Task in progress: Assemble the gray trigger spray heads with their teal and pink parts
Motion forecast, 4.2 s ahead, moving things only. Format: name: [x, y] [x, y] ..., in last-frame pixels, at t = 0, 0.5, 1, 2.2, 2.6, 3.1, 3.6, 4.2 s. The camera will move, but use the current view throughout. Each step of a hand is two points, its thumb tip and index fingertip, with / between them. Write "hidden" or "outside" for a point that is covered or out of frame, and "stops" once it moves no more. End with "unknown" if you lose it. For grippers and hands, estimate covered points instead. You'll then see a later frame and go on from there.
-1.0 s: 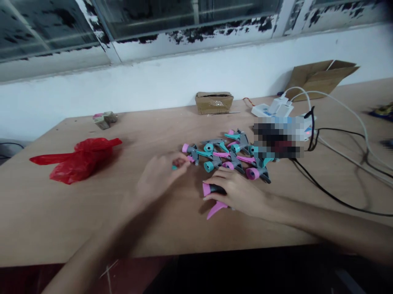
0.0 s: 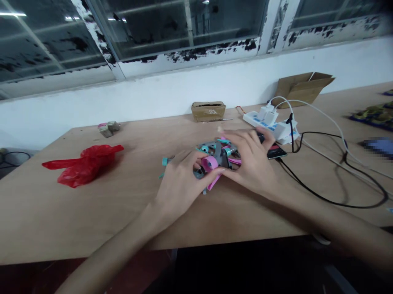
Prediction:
gray spray head with pink cap and trigger: [217, 165] [225, 184] [228, 193] [225, 185] [225, 188] [226, 190] [220, 178] [182, 155]
gray spray head with teal cap and trigger: [167, 163] [167, 163] [167, 163] [167, 163] [167, 163] [167, 163] [167, 163] [159, 175]
left hand: [219, 170]/[208, 161] [219, 180]/[216, 178] [218, 195]/[216, 192] [208, 177]/[211, 181] [214, 184]/[210, 184] [214, 188]/[216, 186] [190, 167]/[191, 167] [156, 175]/[157, 166]
right hand: [214, 168]/[216, 139] [221, 184]/[215, 174] [221, 195]/[219, 189] [220, 188]/[219, 175] [220, 193]/[217, 179] [221, 192]/[219, 181] [213, 182]/[212, 170] [174, 158]/[172, 154]

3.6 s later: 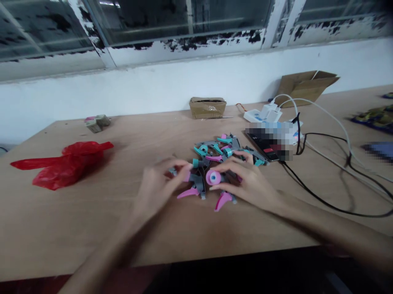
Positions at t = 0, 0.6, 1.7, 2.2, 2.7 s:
gray spray head with pink cap and trigger: [222, 184] [178, 155] stops
gray spray head with teal cap and trigger: [171, 171] [155, 177] [229, 199] [231, 197] [229, 193]
left hand: [188, 170]/[189, 170] [150, 178]/[150, 167] [218, 196]/[215, 189] [221, 197]/[217, 190] [219, 192]/[218, 187]
right hand: [214, 188]/[213, 174] [169, 158]/[168, 154] [222, 201]/[219, 190] [223, 201]/[216, 188] [246, 170]/[241, 149]

